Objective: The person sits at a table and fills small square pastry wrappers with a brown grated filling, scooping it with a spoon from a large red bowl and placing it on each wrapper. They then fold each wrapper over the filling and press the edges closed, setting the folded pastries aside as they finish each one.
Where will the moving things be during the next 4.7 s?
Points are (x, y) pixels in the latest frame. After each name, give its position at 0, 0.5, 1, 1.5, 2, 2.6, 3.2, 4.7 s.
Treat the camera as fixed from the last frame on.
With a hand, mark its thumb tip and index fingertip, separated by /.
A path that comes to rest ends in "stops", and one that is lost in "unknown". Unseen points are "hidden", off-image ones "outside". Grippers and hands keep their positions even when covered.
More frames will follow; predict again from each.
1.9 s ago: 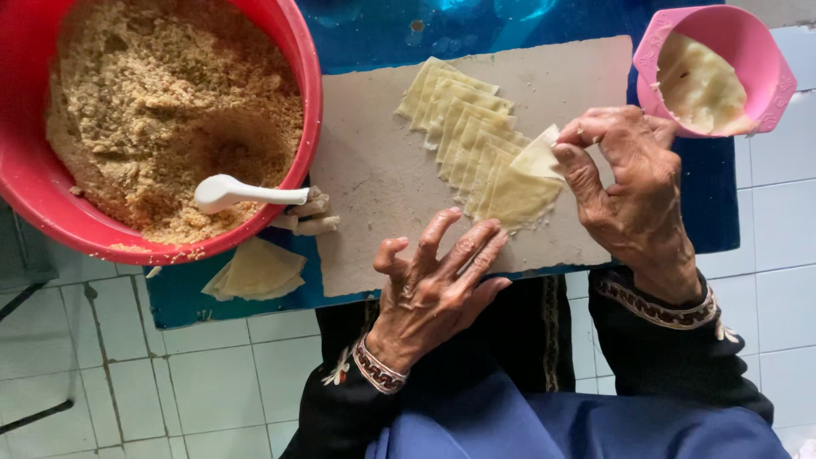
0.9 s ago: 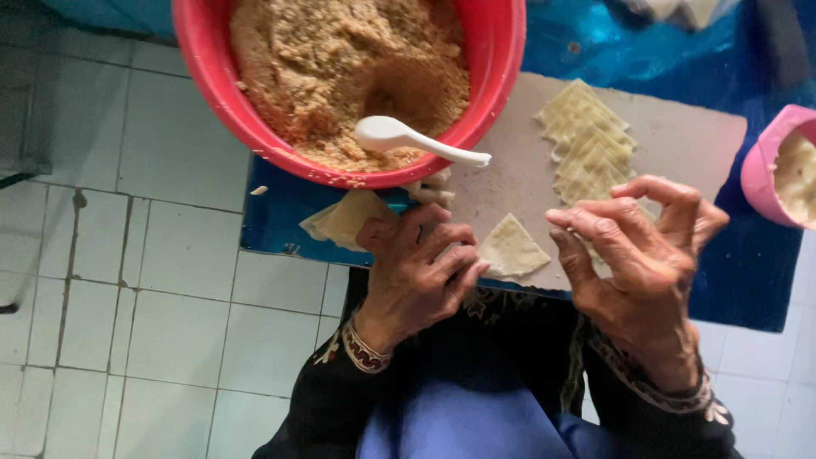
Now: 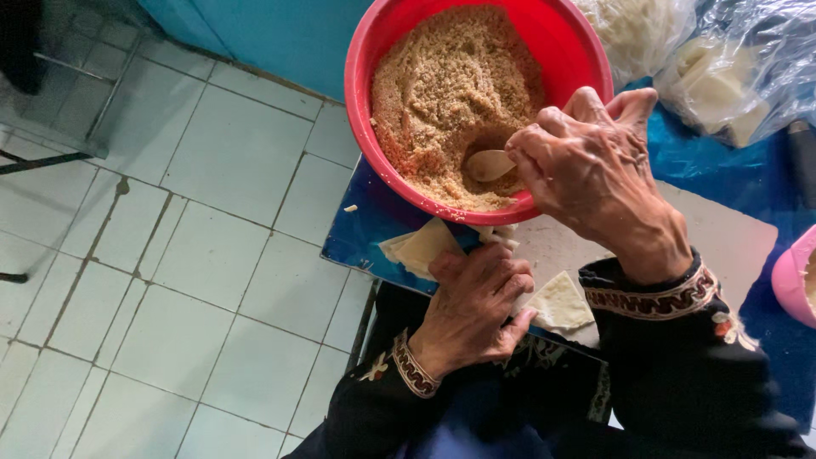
white plastic spoon: (506, 162) (545, 157) (565, 165) (609, 248) (581, 318) (577, 325) (582, 332) (481, 172)
left hand: (527, 316)/(528, 287) (519, 316)/(525, 286) (518, 319)/(521, 287) (521, 329)/(525, 297) (507, 323)/(514, 294) (509, 325)/(516, 298) (509, 321)/(514, 302) (504, 324)/(512, 311)
right hand: (515, 154)/(522, 159) (560, 148)/(564, 155) (579, 162)/(582, 161) (632, 252)/(630, 241) (586, 323)/(597, 312) (603, 340)/(598, 325) (599, 342)/(607, 335) (577, 336)/(583, 323)

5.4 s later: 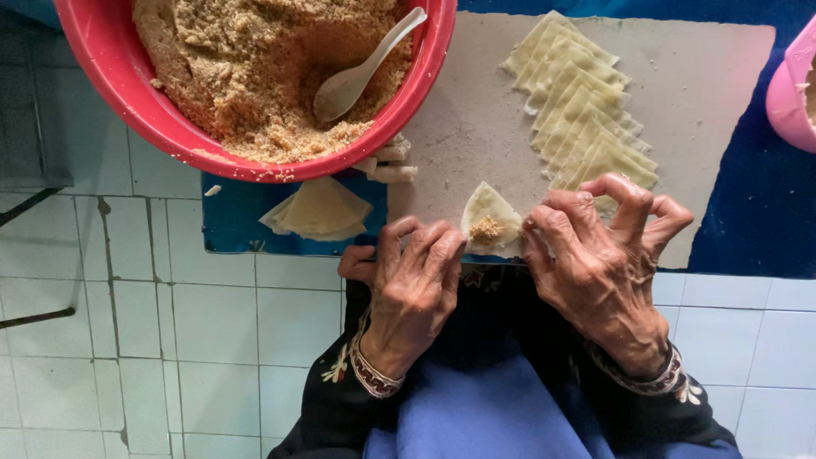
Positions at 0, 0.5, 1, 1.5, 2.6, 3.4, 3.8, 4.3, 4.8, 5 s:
pale pastry wrapper: (490, 221) (493, 216) (491, 212) (489, 209) (485, 196) (486, 191) (489, 188) (486, 186) (474, 173) (474, 160)
left hand: (455, 253)/(459, 230) (480, 243)/(478, 225) (468, 245)/(486, 228) (461, 247)/(479, 224) (474, 228)/(487, 200) (477, 218)/(485, 200) (473, 216)/(487, 191) (475, 211)/(482, 187) (443, 199)/(454, 154) (424, 196)/(420, 168)
right hand: (525, 229)/(537, 223) (516, 243)/(518, 221) (510, 239)/(510, 222) (492, 255)/(501, 227) (499, 214)/(496, 194) (492, 214)/(496, 192) (506, 207)/(503, 192) (505, 194)/(503, 185) (488, 200)/(502, 161) (472, 189)/(498, 125)

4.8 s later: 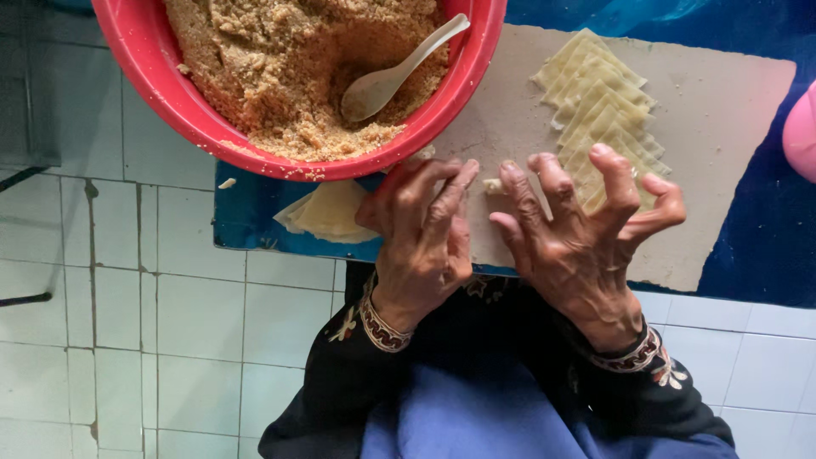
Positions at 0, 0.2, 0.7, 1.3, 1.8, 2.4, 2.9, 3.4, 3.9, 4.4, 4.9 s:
white plastic spoon: (400, 74) (400, 74) (400, 74) (400, 74) (400, 74) (400, 74) (400, 74) (400, 74) (422, 49) (416, 55) (484, 37)
pale pastry wrapper: (495, 186) (498, 172) (503, 150) hidden hidden hidden hidden hidden hidden hidden hidden
pale pastry wrapper: hidden hidden hidden (632, 192) (632, 195) (668, 170) (538, 171) (496, 221) stops
left hand: (454, 208)/(471, 165) (437, 204)/(437, 177) (418, 207)/(395, 192) (424, 217)/(402, 194) (509, 230)/(529, 213) (535, 231)/(593, 202) (487, 233)/(494, 186) (465, 237)/(469, 215) (480, 207)/(474, 195) (480, 208)/(478, 184) (472, 208)/(467, 176)
right hand: (499, 212)/(516, 175) (483, 201)/(515, 138) (508, 164)/(515, 153) (597, 215)/(602, 205) (598, 231)/(609, 221) (705, 157)/(702, 156) (535, 190)/(546, 187) (553, 192)/(553, 178) (452, 23)/outside (435, 43)/(442, 49) (524, 16)/(520, 19)

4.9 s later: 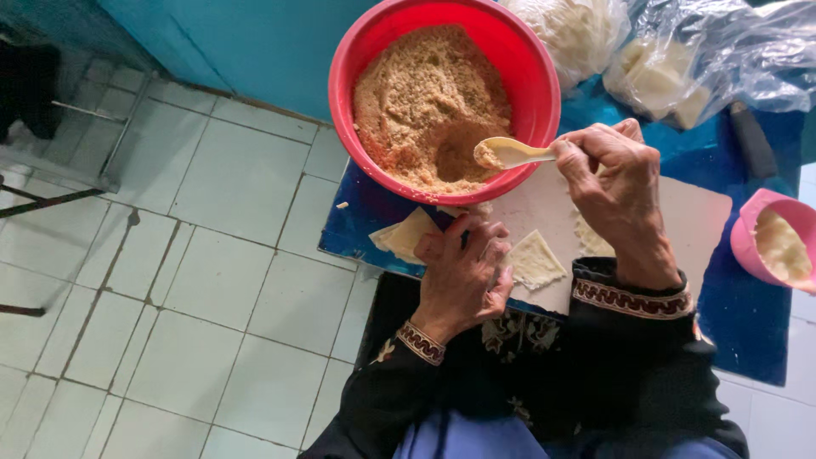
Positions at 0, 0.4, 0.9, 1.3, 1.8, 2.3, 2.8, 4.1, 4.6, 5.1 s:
white plastic spoon: (530, 154) (581, 249) (568, 266) (565, 270) (569, 269) (481, 180) (465, 180) stops
left hand: (504, 270)/(506, 243) (500, 284)/(501, 261) (497, 283)/(500, 258) (500, 284)/(501, 259) (499, 284)/(499, 260) (490, 276)/(496, 254) (490, 274)/(489, 266) (508, 282)/(507, 271) (487, 286)/(509, 275) (510, 291)/(515, 268)
right hand: (560, 146)/(556, 147) (608, 250)/(605, 249) (586, 276)/(587, 272) (589, 283)/(586, 278) (589, 282)/(589, 278) (503, 198)/(500, 175) (557, 291)/(560, 277) (525, 287)/(530, 272) (525, 288)/(521, 271) (531, 285)/(526, 269)

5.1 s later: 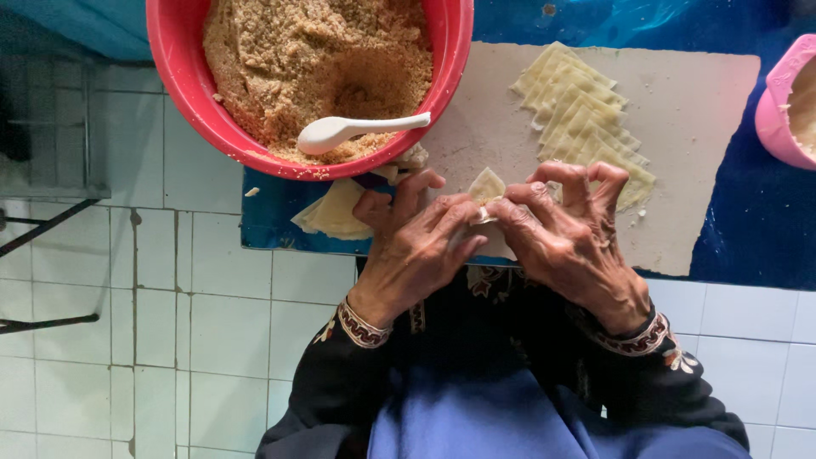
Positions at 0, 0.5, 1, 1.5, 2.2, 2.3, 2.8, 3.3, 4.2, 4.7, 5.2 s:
pale pastry wrapper: (485, 196) (486, 186) (486, 183) (486, 188) (486, 186) (485, 184) (480, 189) (469, 164) hidden hidden hidden
left hand: (477, 236)/(477, 209) (476, 200)/(478, 184) (472, 211)/(477, 192) (472, 221)/(479, 200) (473, 220)/(486, 193) (460, 221)/(483, 190) (468, 209)/(476, 180) (420, 215)/(396, 190) (396, 231)/(382, 174) (424, 236)/(382, 183) (526, 232)/(574, 197)
right hand: (502, 223)/(491, 207) (499, 203)/(498, 184) (506, 210)/(491, 193) (501, 213)/(497, 201) (501, 209)/(492, 197) (503, 215)/(497, 201) (511, 210)/(500, 194) (468, 195)/(501, 135) (398, 189)/(386, 175) (604, 223)/(606, 209) (571, 215)/(584, 205)

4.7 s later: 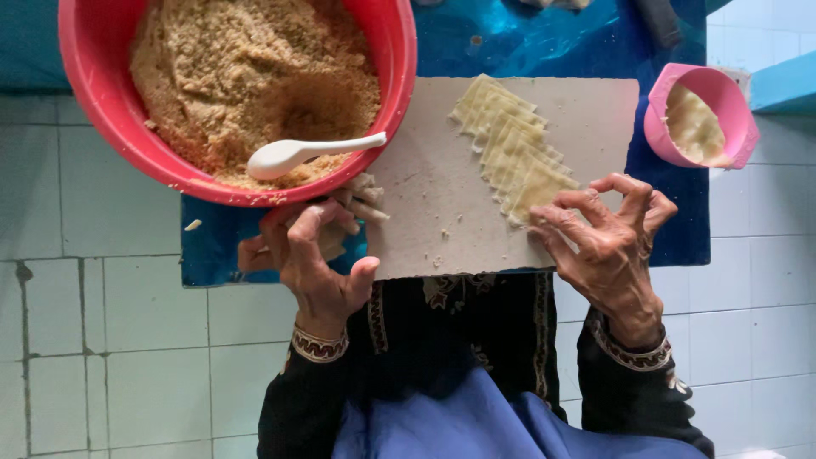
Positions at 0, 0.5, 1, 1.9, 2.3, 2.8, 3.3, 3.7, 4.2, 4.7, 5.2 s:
white plastic spoon: (311, 149) (311, 149) (311, 149) (311, 149) (308, 140) (337, 95) (381, 80) (387, 93) (461, 164) (454, 208) (477, 183)
pale pastry wrapper: (541, 194) (533, 188) (558, 172) (429, 207) (421, 209) stops
left hand: (380, 254)/(331, 206) (471, 242)/(510, 205) (478, 235)/(504, 202) (403, 239)/(408, 227) (412, 239)/(409, 223) (418, 238)/(413, 226) (411, 241)/(406, 228) (407, 244)/(403, 230) (405, 247)/(403, 236) (400, 253)/(403, 235) (395, 253)/(398, 238)
right hand: (536, 226)/(536, 214) (508, 222)/(518, 212) (588, 151)/(583, 152) (455, 211)/(455, 192) (333, 146)/(335, 116) (360, 82)/(385, 88) (419, 73)/(411, 74) (431, 89)/(421, 89) (503, 168)/(488, 160) (488, 208)/(464, 193) (507, 196)/(494, 175)

